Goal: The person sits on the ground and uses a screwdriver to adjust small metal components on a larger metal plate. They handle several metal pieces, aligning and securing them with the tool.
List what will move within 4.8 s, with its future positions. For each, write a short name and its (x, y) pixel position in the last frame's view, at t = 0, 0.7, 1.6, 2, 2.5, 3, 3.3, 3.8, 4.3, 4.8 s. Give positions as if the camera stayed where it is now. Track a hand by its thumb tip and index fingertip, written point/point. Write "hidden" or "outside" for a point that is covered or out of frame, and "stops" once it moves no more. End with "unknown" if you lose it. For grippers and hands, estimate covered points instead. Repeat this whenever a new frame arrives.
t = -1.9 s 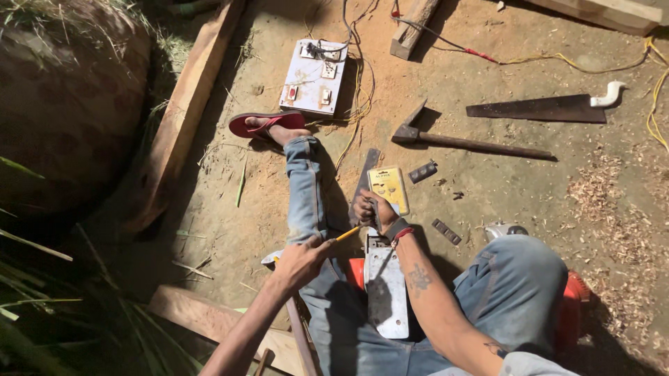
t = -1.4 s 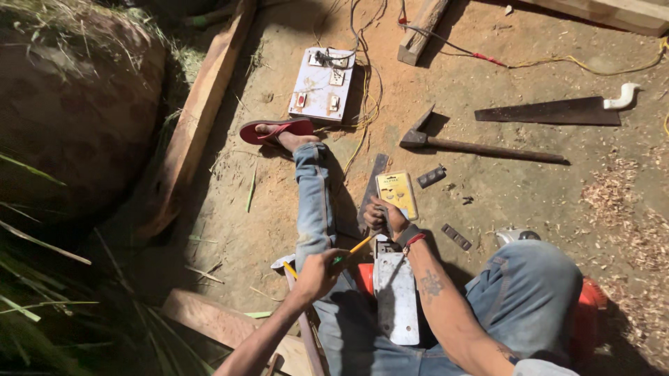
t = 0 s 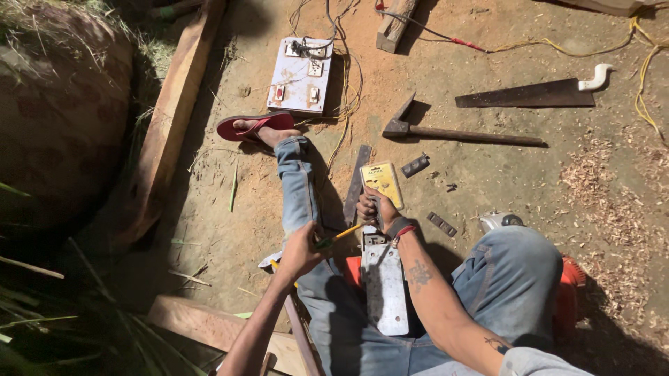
left hand: (330, 252)/(318, 237) (327, 245)/(325, 237) (327, 246)/(318, 242) (327, 240)/(318, 236) (328, 248)/(321, 232) (329, 238)/(322, 238) stops

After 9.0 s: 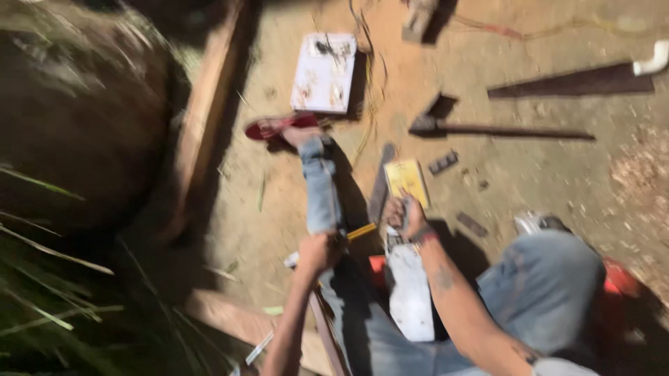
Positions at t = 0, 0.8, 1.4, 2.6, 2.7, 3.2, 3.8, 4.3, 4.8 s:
small slotted metal blade holder: (405, 215) (400, 211) (401, 209) (393, 207) (392, 206) (394, 206) (391, 211) (393, 204) (397, 205)
left hand: (346, 242)/(338, 237) (347, 239)/(342, 229) (346, 236)/(343, 230) (343, 233)/(335, 234) (343, 228)/(334, 237) (348, 235)/(338, 240) (346, 237)/(337, 235) stops
right hand: (398, 178)/(400, 201) (394, 176)/(397, 200) (394, 177)/(396, 200) (379, 185)/(386, 203) (378, 185)/(385, 202) (381, 185)/(387, 203) (376, 189)/(383, 206) (384, 174)/(374, 191) (385, 172)/(371, 190)

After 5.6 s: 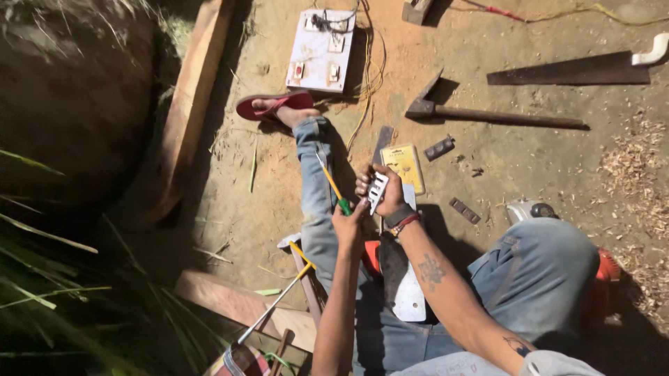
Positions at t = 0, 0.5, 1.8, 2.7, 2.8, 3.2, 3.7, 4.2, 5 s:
green-handled screwdriver with yellow shaft: (337, 192) (351, 192) (364, 202) (369, 182) (368, 183) (371, 186) (371, 187) (366, 189) (377, 197)
small slotted metal blade holder: (376, 192) (383, 201) (343, 191) (368, 196) (369, 197) (370, 191) (371, 191) (369, 196) (390, 171)
left hand: (365, 194)/(353, 201) (367, 203)/(363, 207) (333, 180)/(338, 173) (360, 199)/(363, 200) (363, 201)/(363, 197) (370, 204)/(369, 197) (367, 201)/(365, 192) (363, 202)/(371, 196) (375, 220)/(366, 204)
right hand: (374, 160)/(367, 170) (377, 146)/(373, 173) (340, 175)/(352, 198) (367, 148)/(364, 168) (369, 148)/(364, 166) (372, 147)/(368, 165) (376, 148)/(370, 166) (369, 151)/(364, 169) (390, 142)/(383, 164)

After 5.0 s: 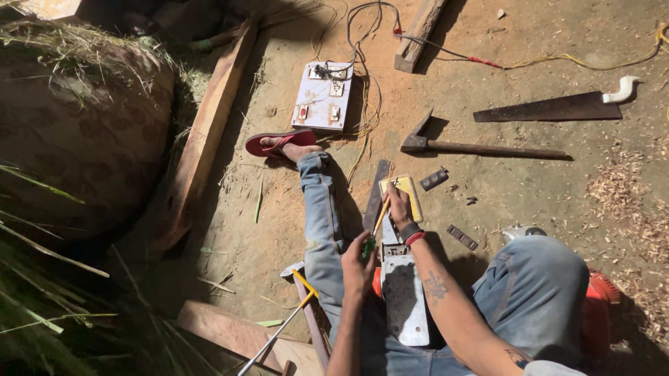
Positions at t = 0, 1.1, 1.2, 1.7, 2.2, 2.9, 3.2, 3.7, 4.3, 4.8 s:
green-handled screwdriver with yellow shaft: (377, 226) (378, 224) (377, 224) (376, 234) (353, 186) (123, 248) (329, 199) (346, 201) (342, 203) (340, 205)
small slotted metal blade holder: (389, 201) (388, 199) (388, 198) (385, 202) (422, 215) (419, 213) (416, 208) (404, 215) stops
left hand: (375, 248)/(367, 233) (377, 238)/(373, 235) (379, 234)/(369, 231) (372, 243)/(368, 241) (354, 215)/(347, 207) (174, 256)/(168, 249) (311, 219)/(298, 212) (318, 194)/(295, 184) (311, 196)/(293, 185) (310, 200)/(293, 190)
right hand: (388, 173)/(381, 195) (383, 181)/(378, 202) (381, 180)/(378, 203) (380, 180)/(374, 196) (448, 186)/(423, 202) (448, 188)/(421, 188) (431, 163)/(412, 173) (417, 166)/(395, 181) stops

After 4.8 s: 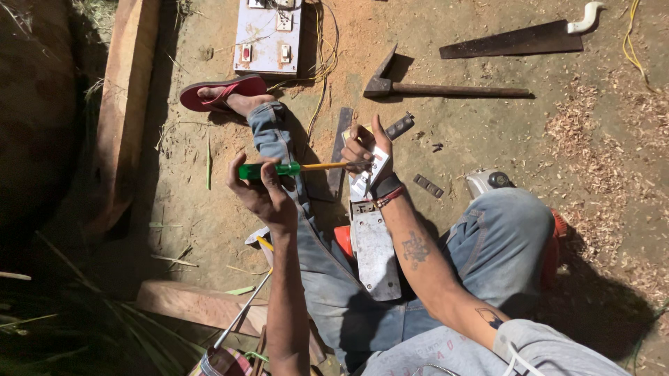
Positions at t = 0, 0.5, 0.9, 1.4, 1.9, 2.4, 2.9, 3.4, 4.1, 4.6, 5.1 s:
green-handled screwdriver with yellow shaft: (302, 167) (301, 172) (303, 170) (316, 188) (315, 197) stops
left hand: (266, 165)/(245, 155) (266, 171)/(244, 163) (270, 167)/(252, 161) (301, 200)/(301, 191) (306, 211)/(304, 198) (304, 211)/(303, 199) (305, 211)/(304, 199) (307, 212)/(303, 199) stops
right hand: (377, 116)/(356, 137) (372, 116)/(352, 142) (371, 114)/(352, 140) (356, 118)/(350, 148) (350, 125)/(347, 154) (347, 125)/(347, 154) (347, 125)/(347, 153) (348, 126)/(349, 154) (352, 124)/(353, 154) stops

